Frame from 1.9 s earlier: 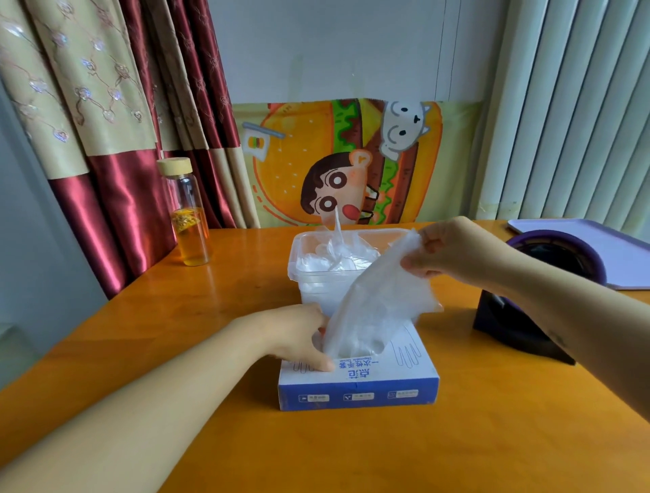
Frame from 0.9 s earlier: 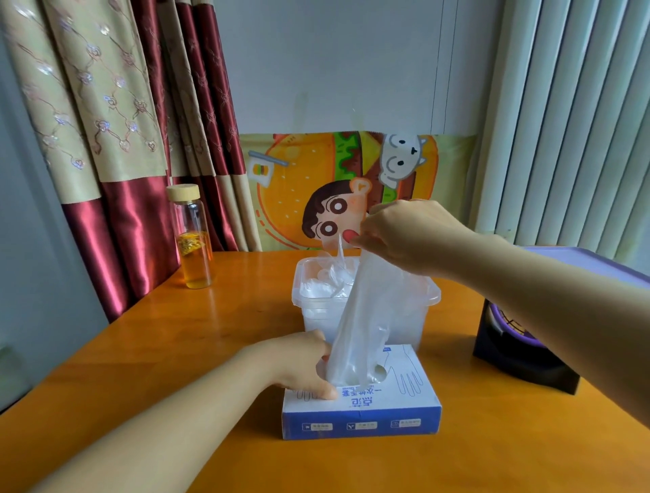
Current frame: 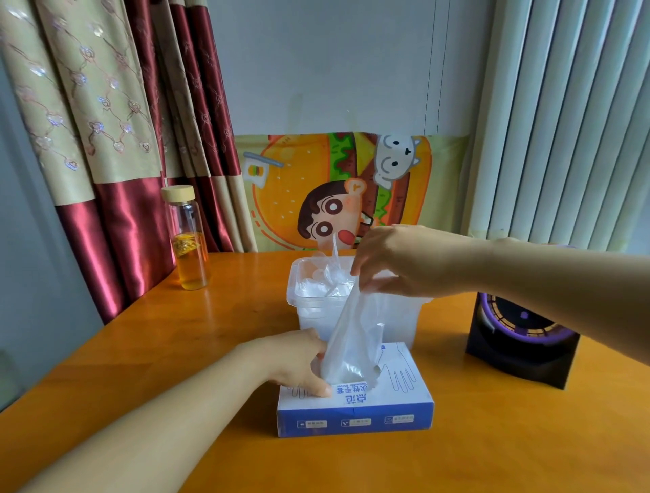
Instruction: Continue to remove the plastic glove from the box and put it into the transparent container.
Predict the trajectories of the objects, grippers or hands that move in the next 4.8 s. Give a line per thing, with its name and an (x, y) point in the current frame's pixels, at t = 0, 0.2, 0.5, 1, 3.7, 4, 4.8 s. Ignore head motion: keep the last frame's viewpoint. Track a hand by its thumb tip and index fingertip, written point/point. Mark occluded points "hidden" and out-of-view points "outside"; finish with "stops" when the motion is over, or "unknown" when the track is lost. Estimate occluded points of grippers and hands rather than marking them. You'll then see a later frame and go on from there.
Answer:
clear plastic glove: (353, 333) (370, 308) (361, 248) (333, 230) (345, 291) (340, 281) hidden
left hand: (341, 388)/(343, 352) (342, 389)/(344, 350) (328, 372)/(332, 340) (339, 189)/(312, 148) (309, 306)/(302, 303) (312, 292)/(314, 296) (392, 270)/(390, 278)
right hand: (359, 286)/(352, 285) (349, 238)/(343, 243) (365, 159)/(388, 185) (326, 154)/(334, 173) (371, 287)/(361, 268) (384, 284)/(364, 273) (405, 273)/(409, 282)

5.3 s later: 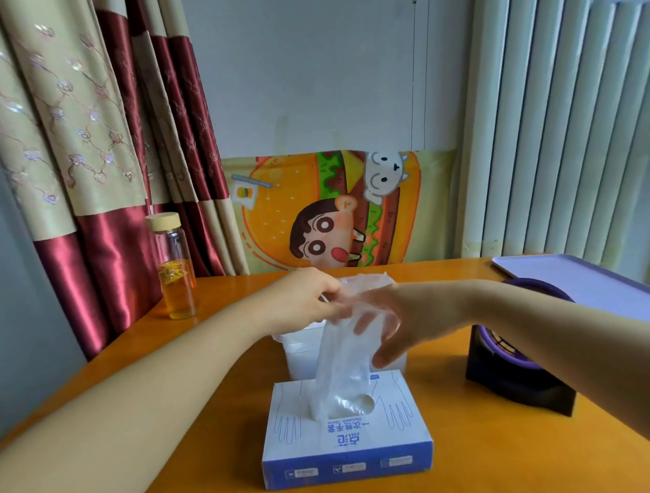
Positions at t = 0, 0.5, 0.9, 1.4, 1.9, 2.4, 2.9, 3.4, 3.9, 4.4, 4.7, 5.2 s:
blue and white glove box: (346, 429) (352, 428) (357, 441) (345, 407) (345, 407) (345, 407) (345, 407) (345, 407) (345, 407) (345, 407) (345, 407) (355, 439)
clear plastic glove: (347, 346) (328, 327) (322, 276) (334, 255) (323, 243) (296, 262) (311, 263) (346, 305) (339, 320) (343, 326) (339, 321) hidden
clear plastic glove: hidden hidden hidden (380, 351) (380, 351) (380, 351) (380, 351) (380, 351) (380, 351) (380, 351) (380, 351) (372, 370)
left hand: (359, 306)/(355, 314) (313, 267)/(327, 283) (279, 201)/(305, 214) (298, 189)/(311, 196) (301, 202)/(316, 207) (281, 223)/(292, 226) (296, 238)/(299, 233) (335, 322)/(337, 309) (324, 344)/(339, 330) (326, 337)/(335, 325) (325, 311)/(334, 305) (365, 386)/(352, 368)
right hand: (364, 360)/(326, 310) (342, 413)/(323, 379) (341, 420)/(321, 398) (354, 185)/(359, 184) (308, 199)/(304, 171) (342, 232)/(337, 198) (349, 247)/(333, 226) (366, 309)/(361, 280) (353, 329)/(341, 303) (363, 339)/(352, 324) (347, 302)/(344, 303) (385, 338)/(379, 343)

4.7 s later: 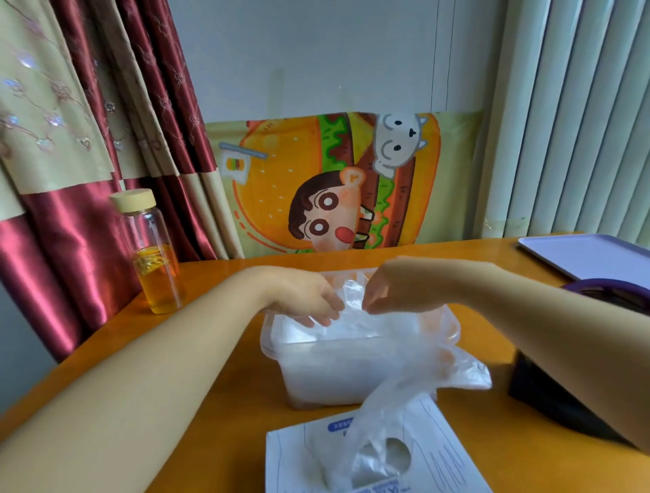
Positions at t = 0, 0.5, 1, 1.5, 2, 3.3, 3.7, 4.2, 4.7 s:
blue and white glove box: (371, 454) (377, 492) (388, 477) (385, 456) (385, 437) stops
clear plastic glove: (401, 396) (401, 408) (396, 370) (418, 345) (394, 355) (230, 321) (281, 310) (358, 309) (355, 327)
left hand: (333, 316)/(344, 305) (393, 431)/(372, 398) (356, 334)/(373, 364) (375, 433)/(358, 388) (368, 287)/(354, 264) (222, 284)/(236, 292) (205, 264)/(207, 246) (342, 339)/(346, 312) (324, 355)/(346, 319)
right hand: (362, 307)/(358, 305) (417, 361)/(408, 366) (413, 318)/(401, 310) (383, 240)/(399, 271) (363, 234)/(365, 271) (272, 291)/(253, 259) (332, 294)/(311, 255) (395, 318)/(376, 285) (381, 354)/(351, 312)

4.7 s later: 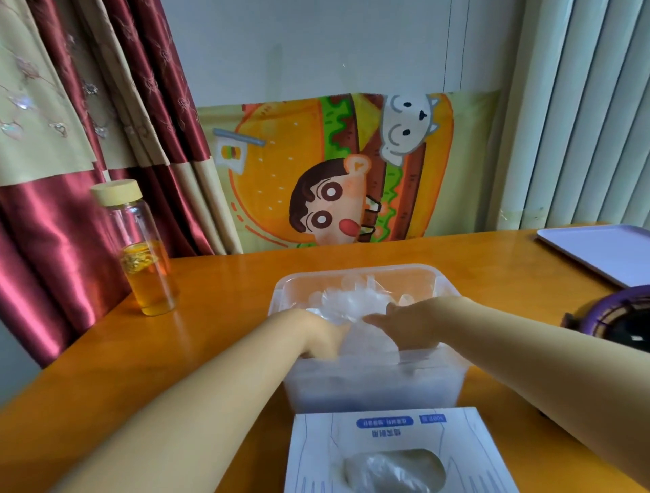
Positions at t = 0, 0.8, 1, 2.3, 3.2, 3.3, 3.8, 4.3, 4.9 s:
clear plastic glove: (364, 335) (357, 356) (357, 356) hidden hidden hidden hidden hidden hidden
clear plastic glove: (386, 474) (386, 474) (386, 474) (387, 487) (412, 474) (432, 456) (414, 484) (351, 394) (341, 320)
left hand: (328, 366)/(353, 323) (322, 310)/(333, 301) (300, 305)/(315, 296) (381, 462)/(380, 471) (398, 437)/(385, 412) (399, 436)/(382, 403) (369, 334)/(375, 342) (304, 301)/(296, 297) (211, 244)/(211, 224)
right hand: (393, 364)/(358, 315) (391, 327)/(376, 314) (393, 428)/(377, 418) (385, 455)/(385, 464) (417, 374)/(406, 393) (420, 345)/(399, 355) (378, 346)/(360, 365) (382, 363)/(384, 286) (397, 249)/(393, 255)

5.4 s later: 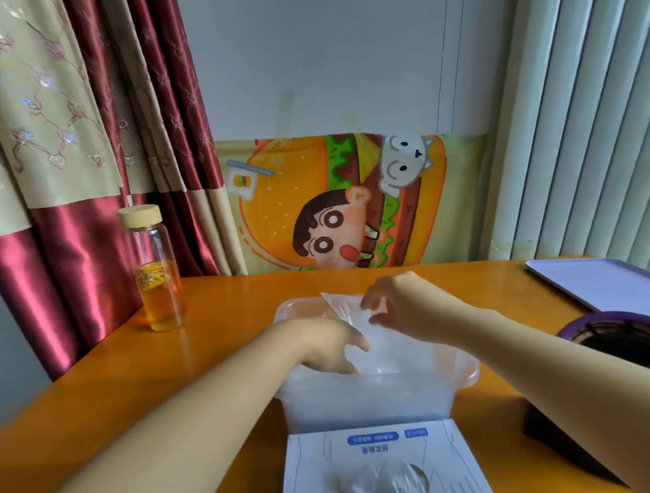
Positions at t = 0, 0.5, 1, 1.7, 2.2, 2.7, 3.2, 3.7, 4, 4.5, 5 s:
blue and white glove box: (382, 464) (382, 464) (382, 464) outside stops
clear plastic glove: (376, 341) (364, 357) (358, 349) (358, 349) hidden hidden hidden hidden hidden hidden hidden
clear plastic glove: (384, 479) (384, 479) (384, 479) (374, 478) (396, 466) (428, 378) (427, 442) (395, 404) (340, 393) (297, 398) (281, 350)
left hand: (359, 365)/(372, 338) (347, 368)/(354, 359) (341, 363)/(341, 346) outside/(383, 428) outside/(380, 444) (368, 429)/(380, 371) (387, 318)/(402, 296) (356, 312)/(364, 298) (319, 306)/(327, 315) unknown
right hand: (365, 317)/(354, 297) (397, 361)/(362, 338) (398, 395)/(375, 348) (387, 489)/(365, 452) (372, 375)/(365, 375) (401, 265)/(385, 259) (387, 276)/(363, 272) (386, 277)/(376, 259) (392, 368)/(404, 341) (342, 298)/(321, 255) (332, 324)/(320, 283)

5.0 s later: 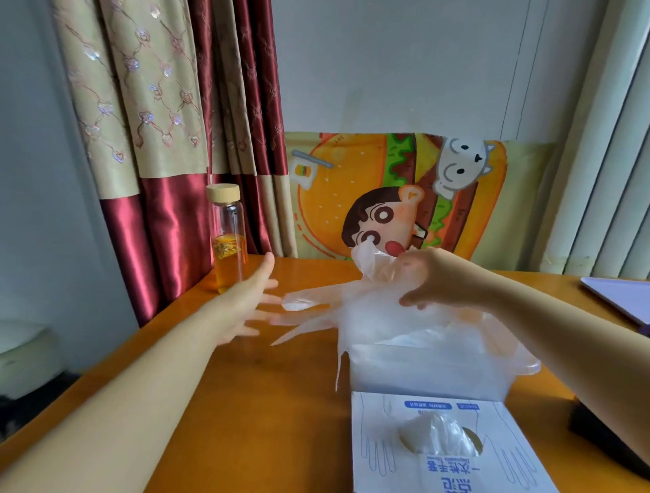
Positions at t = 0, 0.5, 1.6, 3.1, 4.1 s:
blue and white glove box: (445, 447) (445, 447) (445, 447) (436, 459) (427, 452)
clear plastic glove: (371, 310) (429, 316) (437, 343) (437, 343) hidden
clear plastic glove: (437, 434) (437, 434) (437, 434) (478, 350) (421, 315)
left hand: (284, 253)/(287, 279) (411, 342)/(399, 320) (400, 314)/(396, 308) (454, 447)/(437, 380) (389, 266)/(397, 264)
right hand: (398, 302)/(388, 266) (446, 347)/(439, 301) (452, 346)/(434, 318) (487, 248)/(463, 243) (455, 309)/(435, 296)

